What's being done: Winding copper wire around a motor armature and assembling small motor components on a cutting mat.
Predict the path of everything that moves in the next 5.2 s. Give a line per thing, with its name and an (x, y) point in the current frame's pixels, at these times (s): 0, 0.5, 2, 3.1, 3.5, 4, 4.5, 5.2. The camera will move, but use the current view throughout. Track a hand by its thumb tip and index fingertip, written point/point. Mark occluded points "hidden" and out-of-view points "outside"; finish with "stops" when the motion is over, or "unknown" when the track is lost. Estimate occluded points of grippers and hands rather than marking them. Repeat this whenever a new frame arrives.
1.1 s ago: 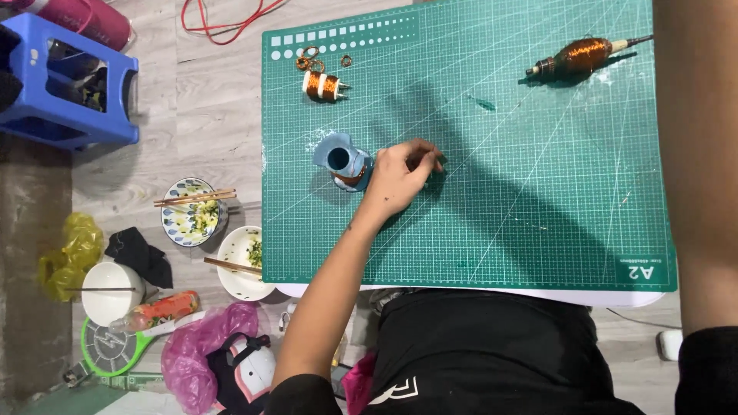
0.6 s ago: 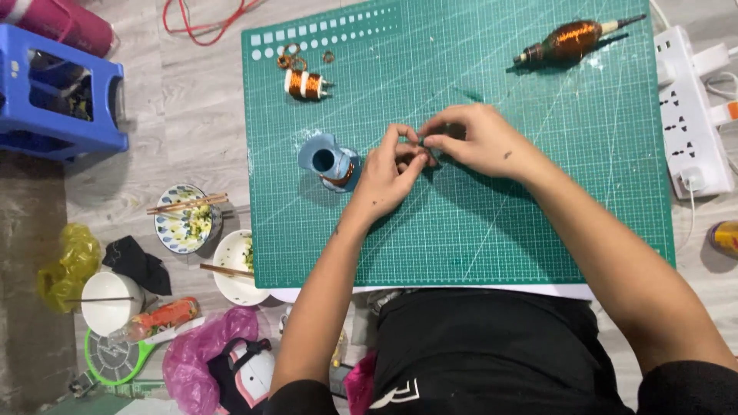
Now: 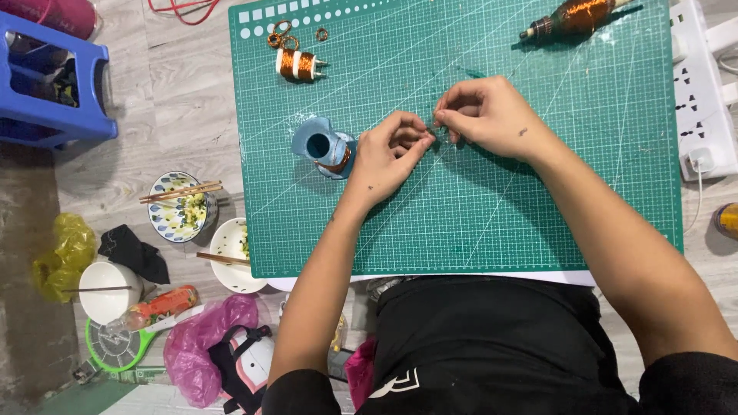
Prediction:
thin copper wire strand: (435, 124) (436, 128) (429, 119) (423, 117) (420, 116) (425, 115) (421, 120) (423, 122)
left hand: (428, 142)/(425, 131) (425, 140)/(425, 128) (416, 138)/(419, 114) (412, 122)/(415, 122) (406, 116)/(411, 118) (415, 129)/(415, 123) (419, 134)/(418, 127) (419, 127)/(419, 129)
right hand: (444, 119)/(439, 118) (443, 130)/(440, 113) (442, 119)/(436, 113) (441, 119)/(433, 115) (439, 120)/(431, 118) (438, 119)/(432, 113) (431, 122)/(422, 112) (431, 125)/(426, 112)

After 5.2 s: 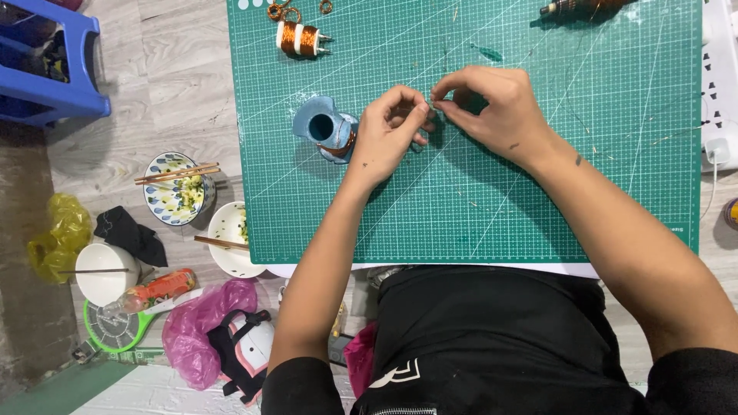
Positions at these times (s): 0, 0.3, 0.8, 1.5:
thin copper wire strand: (432, 103) (438, 92) (443, 82) (438, 84)
left hand: (428, 108)/(428, 109) (424, 104)/(426, 106) (429, 129)/(427, 96) (432, 122)/(423, 99)
right hand: (441, 105)/(436, 91) (446, 97)/(444, 87) (458, 87)/(449, 81) (453, 97)/(450, 72)

